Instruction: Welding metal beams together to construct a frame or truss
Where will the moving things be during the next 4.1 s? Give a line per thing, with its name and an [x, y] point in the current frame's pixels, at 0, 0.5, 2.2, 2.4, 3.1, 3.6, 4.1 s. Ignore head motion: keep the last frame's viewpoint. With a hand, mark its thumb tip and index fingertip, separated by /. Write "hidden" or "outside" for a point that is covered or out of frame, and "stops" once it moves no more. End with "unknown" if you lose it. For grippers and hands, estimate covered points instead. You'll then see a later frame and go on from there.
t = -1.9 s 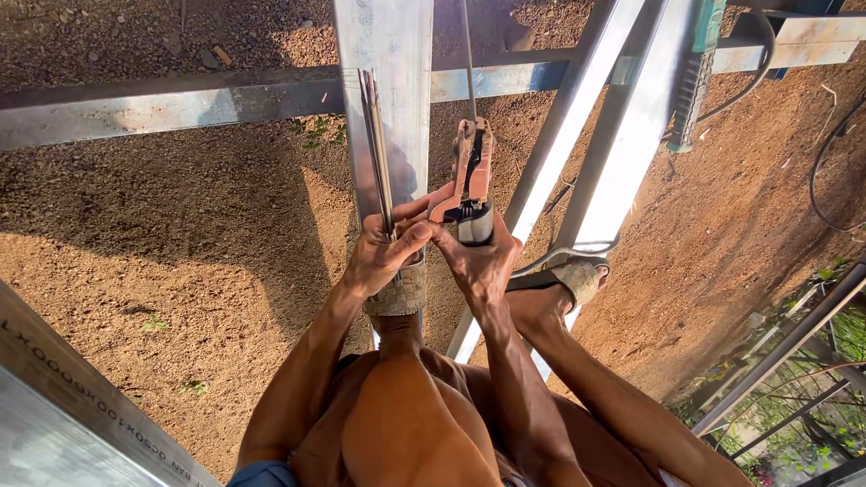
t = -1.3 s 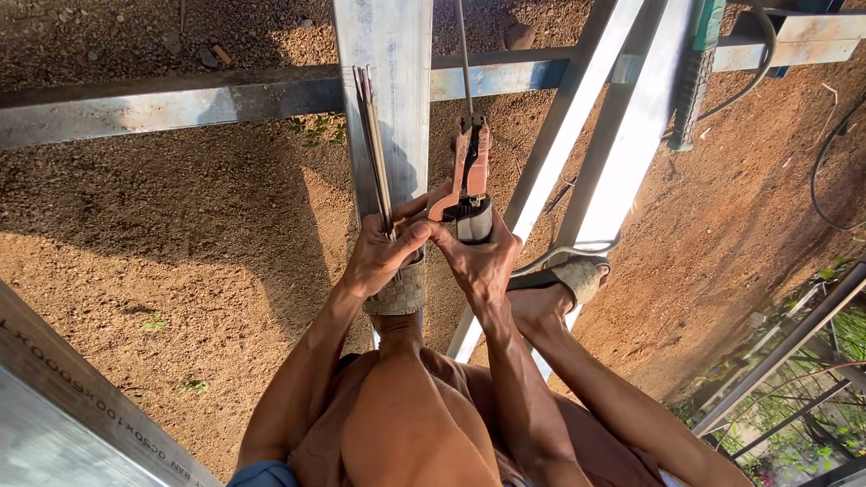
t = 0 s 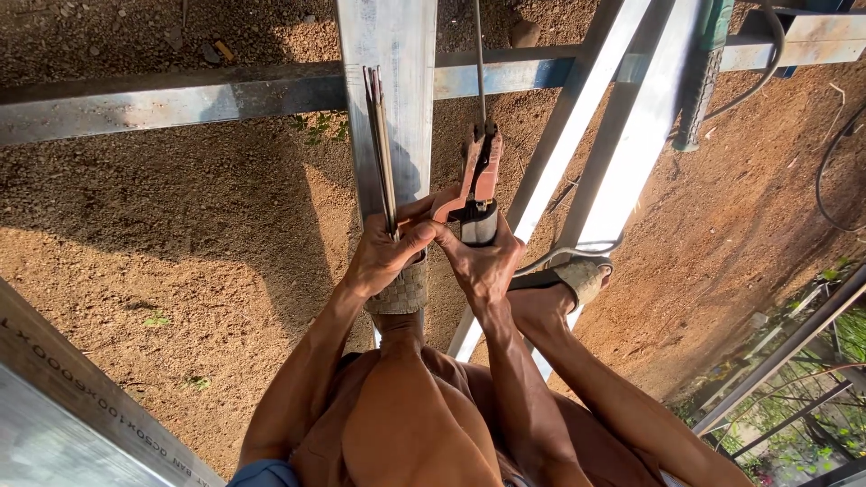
orange electrode holder with clamped welding rod: [478, 185] [473, 182] [627, 193] [630, 178] [592, 169] [551, 182] [532, 192]
bunch of welding rods: [382, 154] [377, 154] hidden hidden outside outside outside
short welding rod stub: [184, 12] [184, 12] [184, 12] [184, 12] outside outside outside
left hand: [448, 226]/[457, 188] [437, 230]/[446, 195] outside outside outside outside outside
right hand: [430, 229]/[474, 216] [427, 229]/[477, 213] [560, 196]/[600, 219] [560, 184]/[567, 207] [516, 188]/[537, 214] [487, 213]/[523, 237] [474, 233]/[510, 252]

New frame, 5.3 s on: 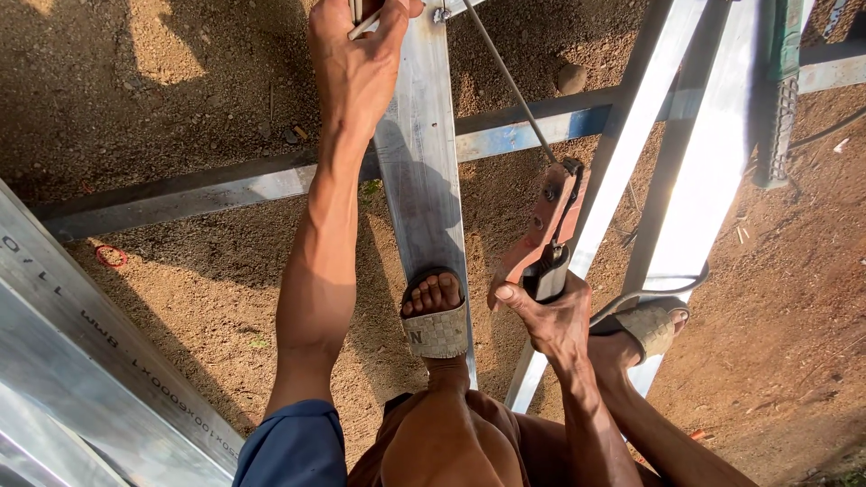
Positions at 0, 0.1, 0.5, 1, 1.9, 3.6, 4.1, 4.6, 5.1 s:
orange electrode holder with clamped welding rod: [551, 237] [558, 230] [555, 239] [552, 234] [549, 233] [550, 237] [539, 234] [553, 223] [538, 221]
left hand: [402, 4]/outside [404, 4]/outside [411, 3]/outside [393, 31]/[378, 8] [409, 11]/[373, 3] [400, 45]/[350, 3] unknown
right hand: [496, 286]/[524, 315] [502, 286]/[513, 315] [496, 288]/[555, 315] [496, 287]/[539, 310] [492, 285]/[554, 311] [487, 284]/[544, 306] [484, 284]/[545, 308] [492, 280]/[535, 279] [485, 282]/[526, 275]

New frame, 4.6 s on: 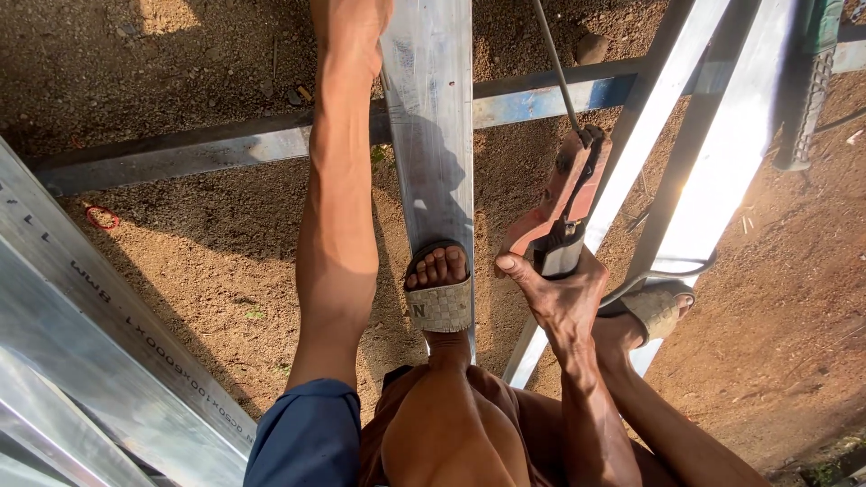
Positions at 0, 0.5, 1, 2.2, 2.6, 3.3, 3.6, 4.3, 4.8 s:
orange electrode holder with clamped welding rod: [568, 206] [552, 203] [561, 213] [531, 215] [527, 212] [531, 215] [527, 212] [531, 218] [526, 209]
bunch of welding rods: hidden hidden [364, 79] [458, 197] [452, 190] stops
left hand: [371, 35]/[375, 11] outside [352, 1]/outside [475, 251]/[474, 276] [468, 245]/[476, 263] [471, 245]/[484, 259] [471, 245]/[478, 263] [468, 246]/[483, 247] [468, 250]/[482, 255]
right hand: [504, 262]/[546, 263] [495, 264]/[536, 259] [497, 263]/[550, 275] [477, 259]/[527, 249] stops

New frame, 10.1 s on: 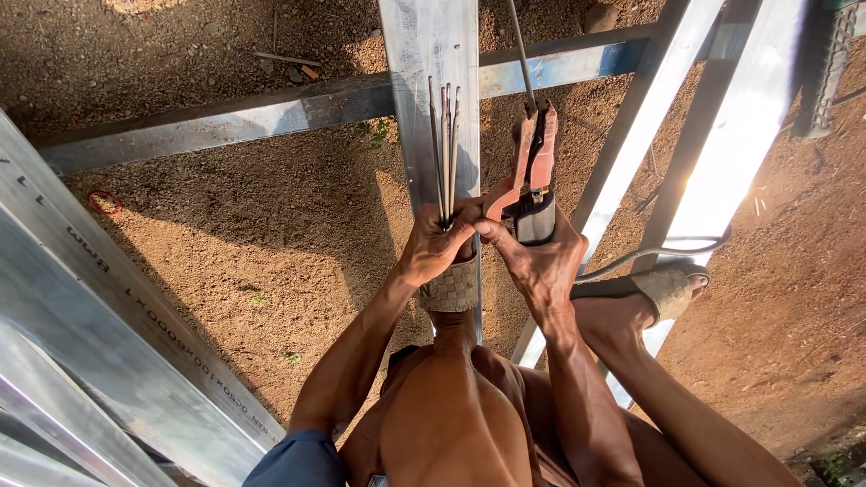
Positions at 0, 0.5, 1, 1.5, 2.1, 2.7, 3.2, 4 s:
left hand: [479, 212]/[491, 217] [476, 211]/[493, 210] [475, 213]/[489, 218] [476, 211]/[490, 221] [474, 215]/[488, 225] [475, 212]/[481, 232] [476, 212]/[480, 233] [474, 214]/[486, 224]

